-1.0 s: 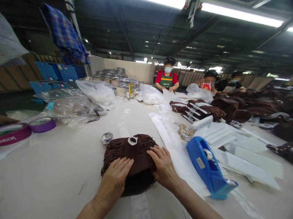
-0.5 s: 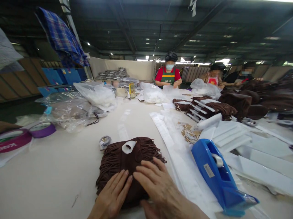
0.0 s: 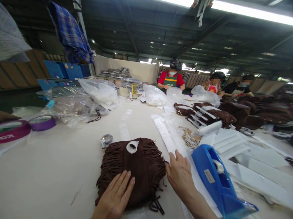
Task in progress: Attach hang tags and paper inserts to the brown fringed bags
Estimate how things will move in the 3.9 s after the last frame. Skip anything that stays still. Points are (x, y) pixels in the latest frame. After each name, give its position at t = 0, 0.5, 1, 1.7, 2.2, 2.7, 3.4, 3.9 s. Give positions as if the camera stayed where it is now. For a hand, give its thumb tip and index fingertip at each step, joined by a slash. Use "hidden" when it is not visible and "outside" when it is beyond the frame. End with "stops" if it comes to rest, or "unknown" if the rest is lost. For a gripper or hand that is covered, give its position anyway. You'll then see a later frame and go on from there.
right hand: (165, 160)/(166, 153) (150, 151)/(145, 151) (158, 159)/(152, 155) unknown

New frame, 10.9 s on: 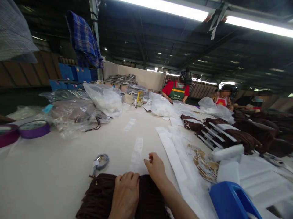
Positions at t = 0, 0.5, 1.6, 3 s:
brown fringed bag: (125, 198) (122, 193) hidden outside
translucent white paper strip: (136, 155) (138, 155) outside outside
right hand: (147, 161)/(148, 157) (140, 155)/(139, 154) outside outside

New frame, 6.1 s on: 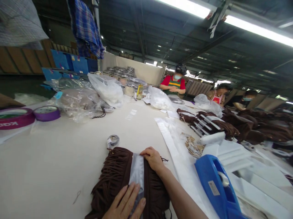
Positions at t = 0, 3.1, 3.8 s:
brown fringed bag: (131, 184) (139, 193) (137, 190)
translucent white paper strip: (137, 173) (140, 184) (138, 185)
left hand: (136, 212)/(144, 201) outside/(145, 205) outside/(146, 205)

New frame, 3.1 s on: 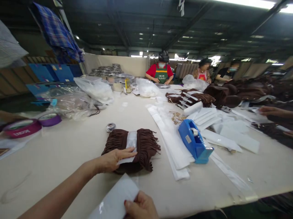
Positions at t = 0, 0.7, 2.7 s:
white foam insert pad: hidden (129, 171) (144, 169)
left hand: (118, 164)/(137, 154) (118, 165)/(137, 154) (126, 168)/(138, 159)

